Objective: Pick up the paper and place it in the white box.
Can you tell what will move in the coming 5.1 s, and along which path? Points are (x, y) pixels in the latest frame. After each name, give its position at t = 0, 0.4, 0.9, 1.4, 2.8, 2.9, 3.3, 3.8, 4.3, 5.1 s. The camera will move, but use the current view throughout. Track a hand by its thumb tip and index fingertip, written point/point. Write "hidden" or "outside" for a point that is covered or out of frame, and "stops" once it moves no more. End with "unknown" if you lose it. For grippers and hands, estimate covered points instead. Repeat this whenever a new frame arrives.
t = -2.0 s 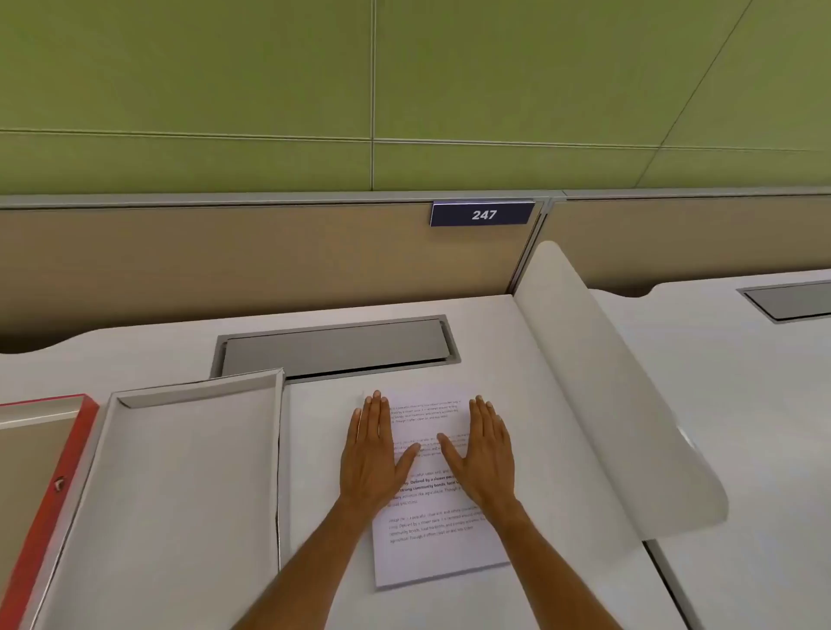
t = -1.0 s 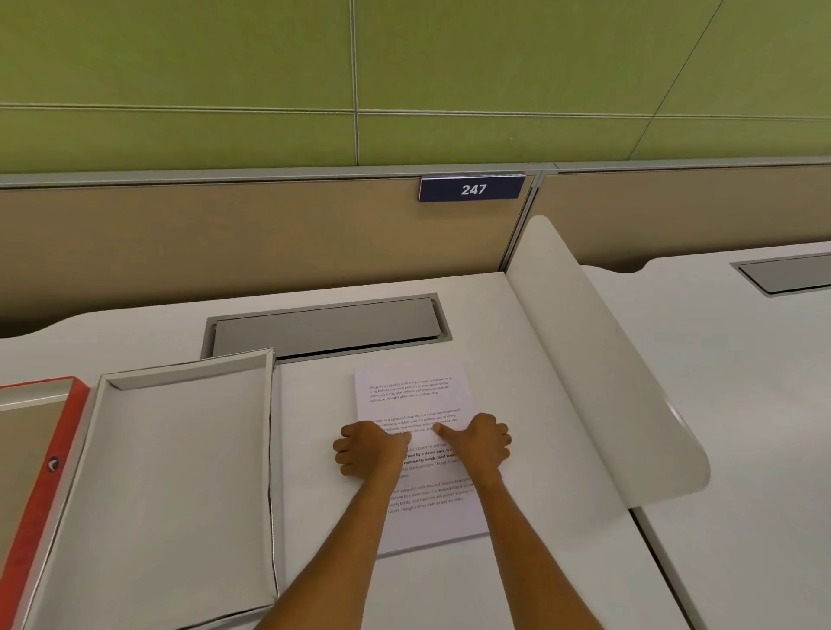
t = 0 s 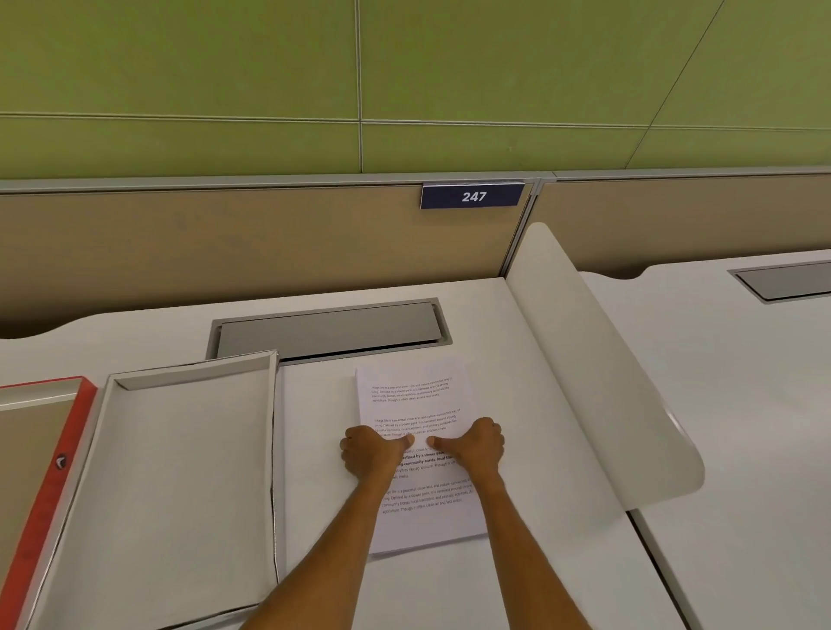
stack of printed white paper: (422, 453) (423, 449) (446, 396) (446, 404) (403, 428) (387, 431) (278, 456) (157, 485) (164, 488) (169, 487)
left hand: (415, 437)/(366, 438) (415, 434)/(378, 431) (427, 397)/(387, 385) (425, 405)/(388, 383) (384, 407)/(355, 401) (365, 411)/(339, 406) (259, 437)/(238, 435) (143, 470)/(119, 467) (142, 473)/(128, 467) (148, 476)/(134, 471)
right hand: (426, 439)/(470, 429) (435, 433)/(473, 423) (459, 397)/(501, 382) (458, 406)/(500, 379) (420, 411)/(462, 400) (401, 414)/(443, 402) (296, 433)/(340, 414) (184, 459)/(236, 430) (191, 466)/(236, 438) (202, 466)/(241, 441)

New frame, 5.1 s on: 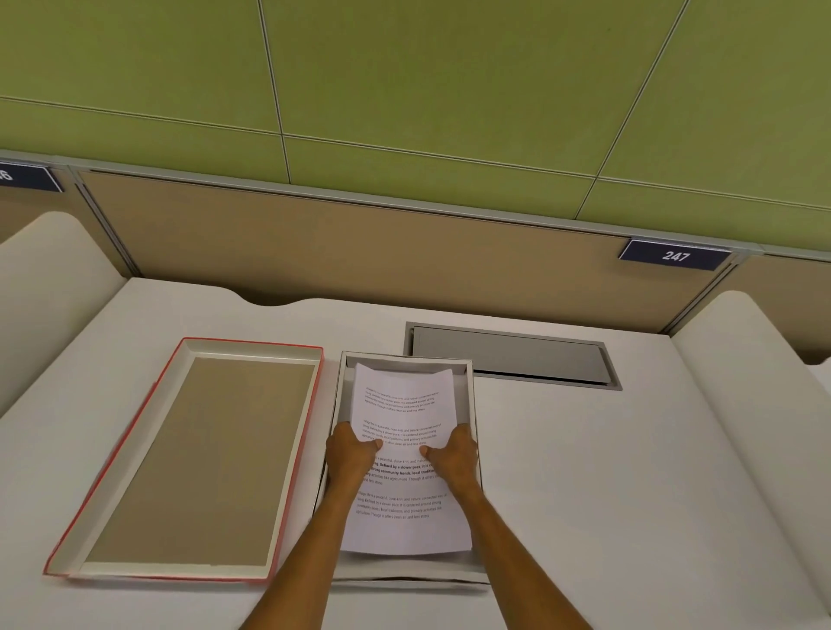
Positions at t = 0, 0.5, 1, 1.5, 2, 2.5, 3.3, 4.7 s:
left hand: (382, 444)/(368, 437) (380, 449)/(362, 434) (380, 453)/(357, 439) (381, 455)/(355, 440) (386, 453)/(356, 432) (418, 521)/(411, 507) (427, 525)/(414, 517) (130, 484)/(101, 494)
right hand: (422, 448)/(449, 434) (425, 456)/(442, 449) (430, 454)/(453, 450) (429, 457)/(450, 449) (429, 445)/(452, 435) (403, 395)/(413, 365) (388, 401)/(397, 376) (297, 449)/(306, 437)

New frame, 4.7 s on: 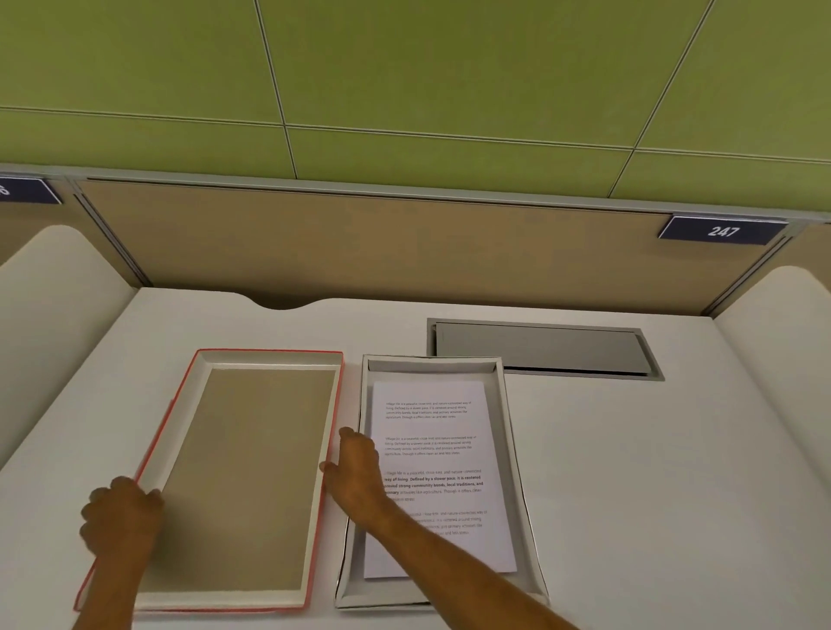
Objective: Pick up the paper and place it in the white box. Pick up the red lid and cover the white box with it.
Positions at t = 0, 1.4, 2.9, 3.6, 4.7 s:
red box lid: (234, 470) (281, 448) (438, 475) stops
left hand: (155, 510)/(126, 523) (224, 440)/(226, 433) (355, 436)/(347, 416) (361, 437)/(349, 414) (413, 446)/(386, 410)
right hand: (324, 466)/(333, 452) (250, 408)/(268, 388) (531, 455)/(521, 456) (527, 458)/(515, 465) (462, 457)/(490, 415)

